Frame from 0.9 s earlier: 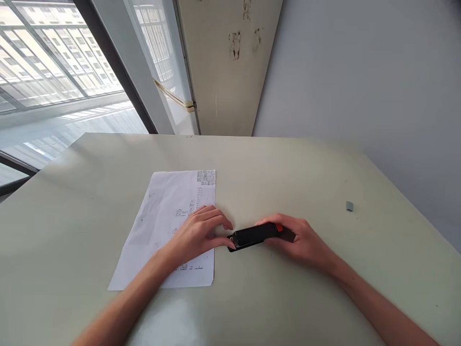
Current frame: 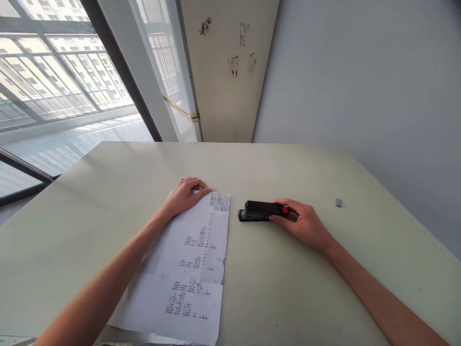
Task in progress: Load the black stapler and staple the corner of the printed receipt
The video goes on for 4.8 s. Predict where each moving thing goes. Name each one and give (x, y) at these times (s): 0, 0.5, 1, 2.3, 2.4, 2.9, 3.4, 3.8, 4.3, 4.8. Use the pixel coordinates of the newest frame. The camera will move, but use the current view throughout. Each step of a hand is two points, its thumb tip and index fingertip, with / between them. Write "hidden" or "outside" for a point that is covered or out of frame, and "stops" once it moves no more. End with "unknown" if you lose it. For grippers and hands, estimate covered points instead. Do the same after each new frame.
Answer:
black stapler with orange button: (267, 211) (270, 211) (270, 211) (253, 212) stops
printed paper receipt: (184, 264) (202, 268) (214, 269) (220, 267) (220, 267) stops
left hand: (211, 190)/(204, 195) (226, 195)/(216, 203) (227, 193)/(221, 202) (241, 254)/(246, 229) stops
right hand: (271, 216)/(270, 207) (271, 216)/(269, 206) (270, 217)/(270, 208) (246, 192)/(244, 194) (245, 193)/(243, 195) (247, 193)/(244, 195) (246, 193)/(244, 196) stops

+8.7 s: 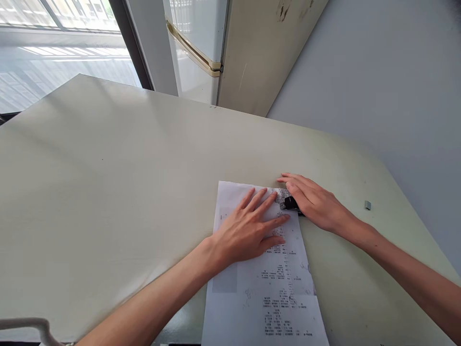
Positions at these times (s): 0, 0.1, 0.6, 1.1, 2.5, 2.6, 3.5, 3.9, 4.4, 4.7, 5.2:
black stapler with orange button: (292, 204) (292, 204) (286, 204) (283, 204) (303, 192) (303, 191) (306, 190) (307, 191) (306, 190) (318, 183) (340, 179)
printed paper receipt: (260, 263) (260, 263) (260, 263) (257, 263) (191, 219) (189, 217) (176, 167) (179, 164) (181, 167) (179, 170) (298, 205)
left hand: (285, 241)/(289, 219) (285, 242)/(289, 218) (284, 241)/(289, 217) (283, 239)/(287, 216) (204, 207)/(203, 173) (207, 216)/(207, 180) (217, 176)/(210, 154) (223, 175)/(218, 155) (225, 175)/(216, 157) (182, 165)/(174, 153) (310, 207)/(303, 189)
right hand: (291, 183)/(277, 184) (290, 183)/(277, 183) (285, 185)/(273, 178) (282, 185)/(272, 175) (301, 196)/(298, 188) (302, 196)/(299, 188) (305, 195)/(302, 188) (307, 196)/(302, 188) (306, 196)/(300, 187) (323, 183)/(312, 176) (348, 180)/(333, 172)

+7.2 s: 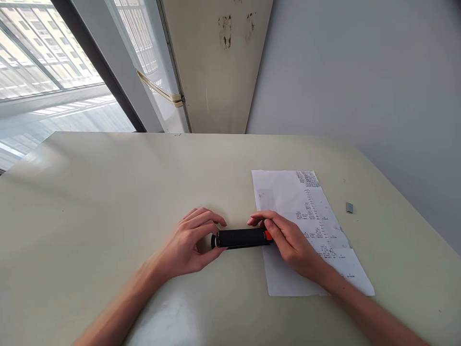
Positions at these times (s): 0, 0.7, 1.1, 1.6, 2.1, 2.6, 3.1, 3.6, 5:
black stapler with orange button: (242, 237) (241, 239) (246, 239) (248, 251) (254, 228) (254, 231) (241, 242) (207, 205) (171, 182)
printed paper receipt: (303, 229) (303, 229) (303, 229) (303, 229) (303, 229) (303, 229) (303, 229) (289, 219) (302, 230)
strip of staples: hidden (200, 243) (205, 241) (211, 237) (220, 269) (220, 269) (220, 269) (220, 269) (233, 288)
left hand: (223, 243)/(222, 244) (179, 200)/(195, 203) (175, 194)/(196, 198) (191, 206)/(208, 206) (206, 220)/(214, 198) (229, 243)/(233, 212) (235, 248)/(234, 234) (203, 214)/(195, 212) (168, 192)/(156, 189)
right hand: (268, 222)/(251, 221) (254, 247)/(247, 234) (258, 240)/(251, 232) (258, 240)/(242, 248) (264, 231)/(259, 219) (263, 241)/(259, 225) (254, 254)/(242, 236) (254, 249)/(245, 222) (244, 278)/(228, 284)

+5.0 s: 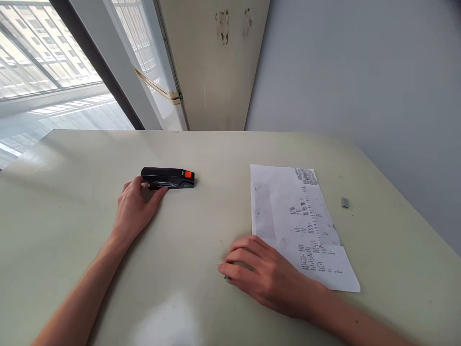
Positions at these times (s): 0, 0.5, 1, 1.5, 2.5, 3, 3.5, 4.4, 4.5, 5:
black stapler with orange button: (168, 178) (166, 176) (166, 173) (166, 173) (166, 173) (166, 173) (165, 176) (197, 191) (203, 196) (208, 200)
strip of staples: (228, 278) (289, 179) (334, 182) (333, 187) stops
strip of staples: (345, 203) (345, 203) (345, 203) (345, 203) (345, 202) (333, 208) hidden hidden hidden hidden
left hand: (165, 188)/(153, 185) (170, 187)/(143, 166) (192, 200)/(157, 160) (192, 204)/(184, 169) (189, 201)/(188, 183) (159, 185)/(130, 160) (170, 189)/(141, 167) (185, 200)/(178, 183) (189, 204)/(184, 187) (191, 207)/(184, 193)
right hand: (238, 269)/(222, 275) (300, 185)/(294, 180) (342, 185)/(337, 186) (350, 183)/(345, 183) (340, 201)/(343, 194) (343, 200)/(343, 198) (333, 208)/(335, 202) (315, 213)/(312, 211) (313, 214)/(312, 212) (311, 215)/(308, 208)

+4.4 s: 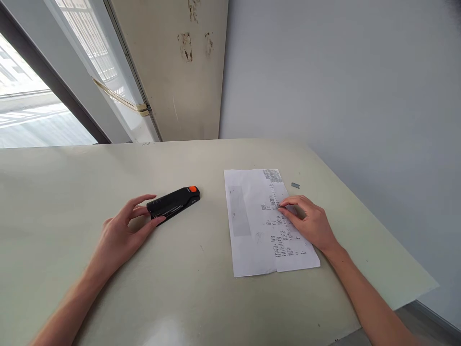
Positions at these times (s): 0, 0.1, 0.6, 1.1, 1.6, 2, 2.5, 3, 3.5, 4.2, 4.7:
black stapler with orange button: (174, 204) (181, 208) (185, 211) (185, 211) (185, 211) (185, 212) (183, 212) (183, 213) (182, 213) (187, 225) (188, 232)
left hand: (162, 215)/(153, 199) (167, 219)/(160, 202) (169, 221)/(161, 209) (168, 223)/(158, 214) (162, 226)/(154, 215) (151, 231)/(148, 218) (157, 231)/(154, 222) (165, 226)/(157, 227) (158, 231)/(152, 226) (177, 238)/(173, 241) (150, 261)/(155, 252)
right hand: (283, 209)/(281, 208) (282, 210)/(281, 208) (280, 211)/(278, 205) (279, 213)/(279, 209) (274, 217)/(275, 207) (275, 218)/(275, 208) (275, 218)/(275, 208) (275, 217)/(275, 208) (276, 217)/(275, 207) (249, 212)/(248, 208) (214, 215)/(211, 210)

